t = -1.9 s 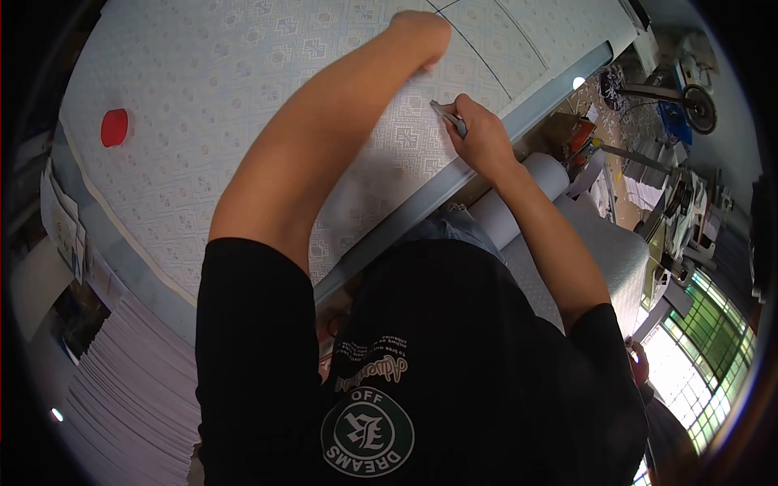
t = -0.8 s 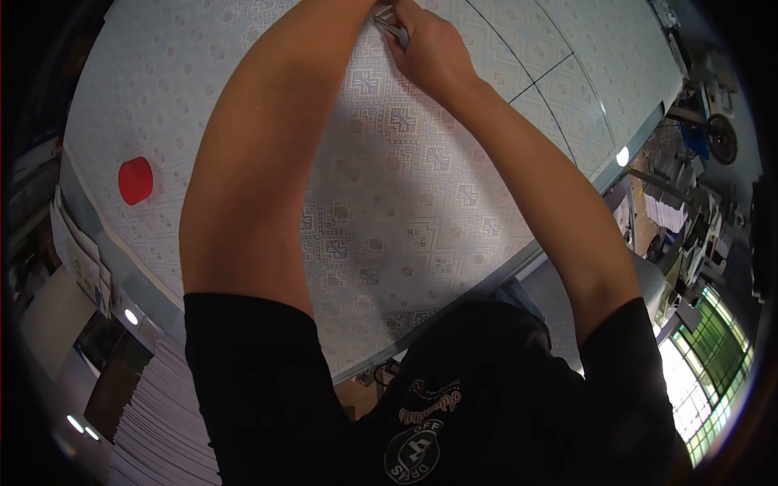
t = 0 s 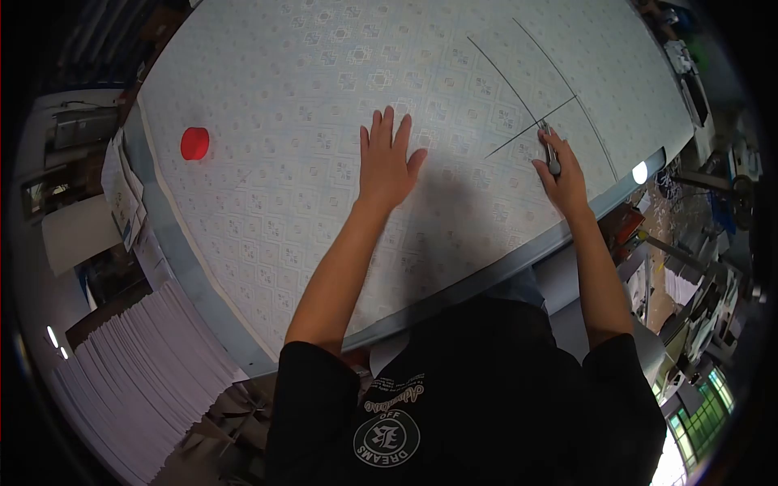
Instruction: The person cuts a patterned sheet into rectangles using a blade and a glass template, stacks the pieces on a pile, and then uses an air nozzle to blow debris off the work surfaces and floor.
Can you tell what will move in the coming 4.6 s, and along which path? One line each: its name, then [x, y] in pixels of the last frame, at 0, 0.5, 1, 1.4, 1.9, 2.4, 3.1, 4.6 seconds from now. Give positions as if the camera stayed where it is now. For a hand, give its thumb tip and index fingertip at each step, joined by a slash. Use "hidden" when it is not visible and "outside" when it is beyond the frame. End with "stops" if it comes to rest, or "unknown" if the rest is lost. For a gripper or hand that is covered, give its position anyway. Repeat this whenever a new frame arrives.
grey utility knife: [550, 151] [608, 92] [637, 108] [656, 126] [650, 123] stops
glass template with black cross lines: [537, 122] [594, 71] stops
left hand: [423, 153]/[405, 119] [519, 193]/[482, 172] [615, 182]/[605, 140] [616, 178]/[604, 139] unknown
right hand: [537, 161]/[544, 135] [600, 100]/[605, 79] [627, 120]/[628, 97] [647, 142]/[651, 111] [642, 140]/[645, 108] stops

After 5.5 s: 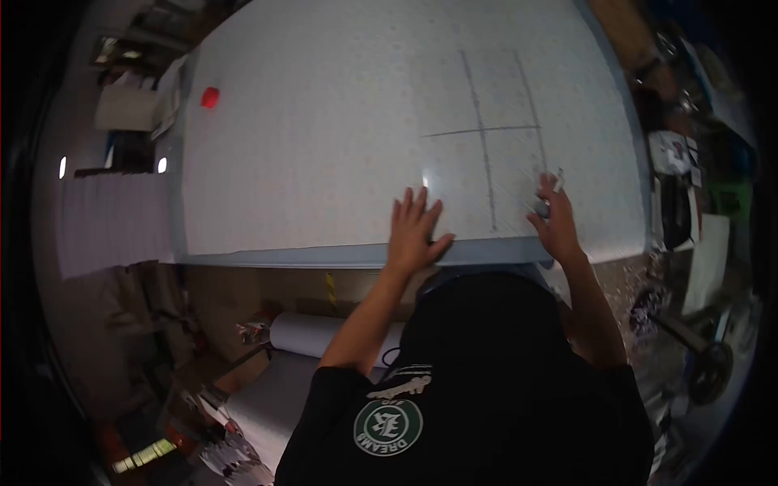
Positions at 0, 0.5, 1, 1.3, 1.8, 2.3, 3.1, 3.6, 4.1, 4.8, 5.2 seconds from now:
grey utility knife: [548, 198] [548, 198] [548, 197] [549, 197] [549, 196] [548, 197] [561, 201] [579, 230] [568, 255] [564, 239] [564, 232]
right hand: [535, 219]/[542, 192] [536, 214]/[541, 189] [530, 214]/[540, 184] [530, 215]/[540, 183] [531, 215]/[542, 178] [531, 214]/[544, 177] [541, 211]/[554, 183] [580, 222]/[583, 218] [564, 256]/[570, 251] [559, 241]/[567, 238] [560, 233]/[568, 229]

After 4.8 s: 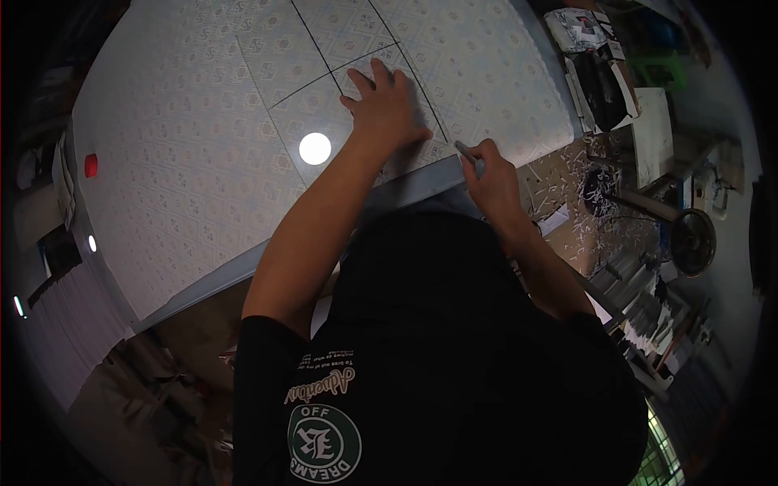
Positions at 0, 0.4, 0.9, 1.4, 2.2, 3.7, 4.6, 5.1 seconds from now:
grey utility knife: [469, 154] [467, 147] [429, 68] [434, 70] [432, 69] outside [241, 20] outside
left hand: [422, 133]/[395, 74] [423, 133]/[395, 72] [414, 120]/[397, 75] [364, 73]/[337, 30] [364, 75]/[339, 18] unknown
right hand: [464, 159]/[474, 152] [461, 150]/[471, 142] [428, 73]/[435, 63] [433, 75]/[438, 67] [430, 72]/[436, 66] outside [244, 24]/[241, 19] outside

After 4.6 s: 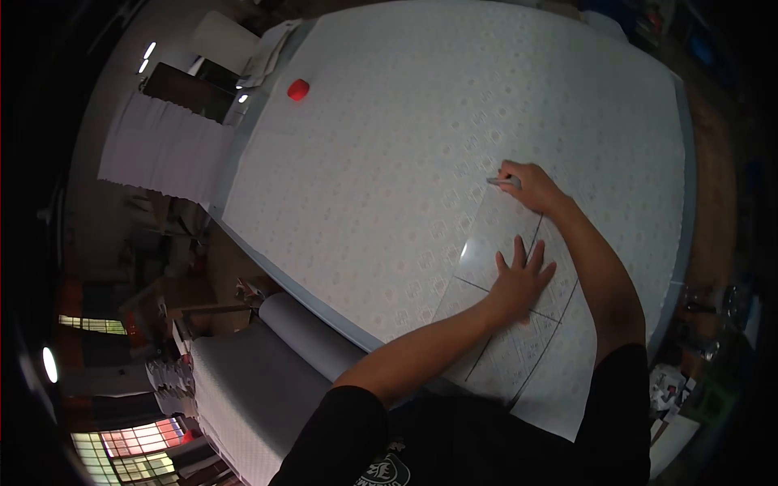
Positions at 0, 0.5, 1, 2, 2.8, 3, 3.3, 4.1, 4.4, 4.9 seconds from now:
grey utility knife: [504, 181] [540, 188] [589, 366] [553, 396] [520, 413] [520, 411] [521, 413] [483, 395] [478, 393] [425, 368]
left hand: [522, 317]/[552, 264] [520, 322]/[548, 266] [492, 342]/[499, 333] [482, 375]/[470, 345] [484, 373]/[470, 331] [484, 373]/[470, 331] [484, 373]/[469, 329] [481, 367]/[472, 320] [437, 349]/[472, 319] [440, 342]/[475, 319]
right hand: [503, 187]/[505, 179] [534, 192]/[538, 184] [583, 362]/[590, 362] [546, 395]/[554, 393] [514, 416]/[517, 407] [515, 415]/[516, 407] [519, 416]/[522, 411] [483, 398]/[481, 394] [478, 396]/[476, 391] [424, 369]/[424, 365]

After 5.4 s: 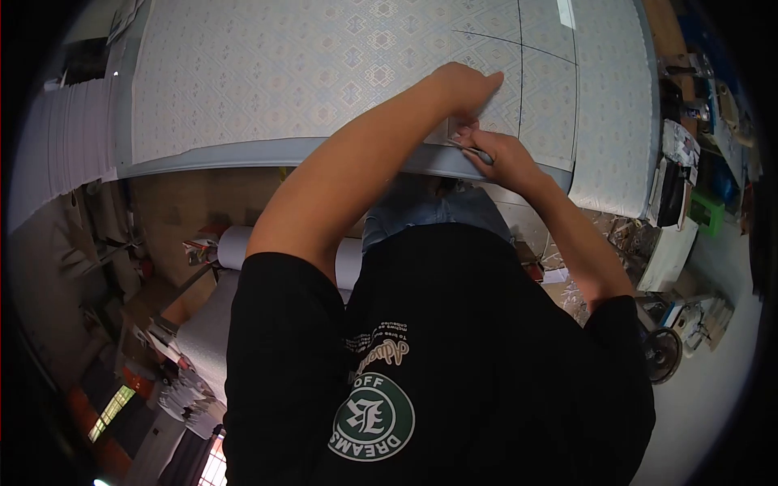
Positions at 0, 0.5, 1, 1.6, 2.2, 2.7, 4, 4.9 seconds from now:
grey utility knife: [473, 151] [454, 154] [454, 118] [454, 22] outside [502, 42] outside outside
glass template with black cross lines: [521, 44] [521, 44] [521, 44] [521, 44] [521, 44] [523, 45] outside outside
left hand: [465, 120]/[497, 79] [466, 109]/[504, 78] [471, 102]/[502, 85] [482, 24]/[490, 19] outside outside [513, 150]/[498, 101] [512, 153]/[515, 103]
right hand: [466, 154]/[464, 143] [450, 159]/[457, 148] [450, 115]/[458, 110] [451, 26]/[460, 22] outside [493, 43]/[504, 28] outside outside

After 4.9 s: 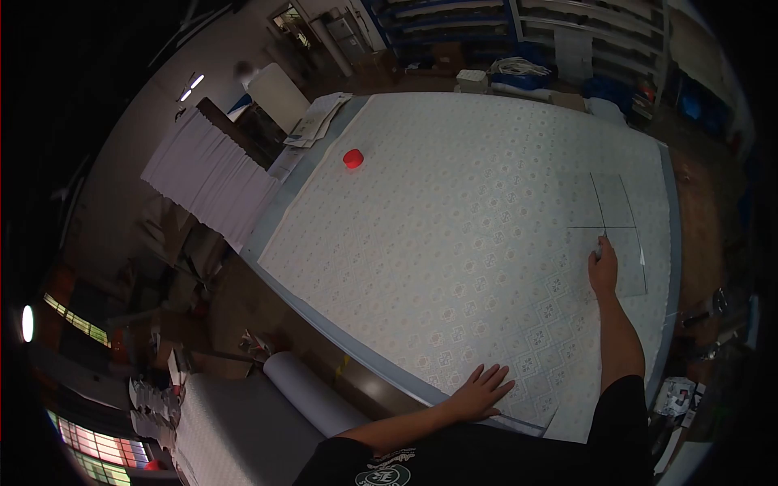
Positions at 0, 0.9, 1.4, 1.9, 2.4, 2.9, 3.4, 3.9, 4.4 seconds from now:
patterned rectangular sheet piece: [547, 346] [547, 346] [539, 331] [504, 341] [460, 334] [454, 312] [454, 307] [413, 278] [344, 283]
patterned rectangular sheet piece: hidden hidden hidden hidden hidden hidden hidden [410, 278] [343, 284]
left hand: [496, 413]/[512, 380] [496, 398]/[517, 384] [479, 375]/[505, 364] [428, 395]/[449, 388] [408, 365]/[409, 341] [424, 308]/[394, 288] [414, 293]/[383, 285] [380, 276]/[358, 261] [321, 296]/[307, 295]

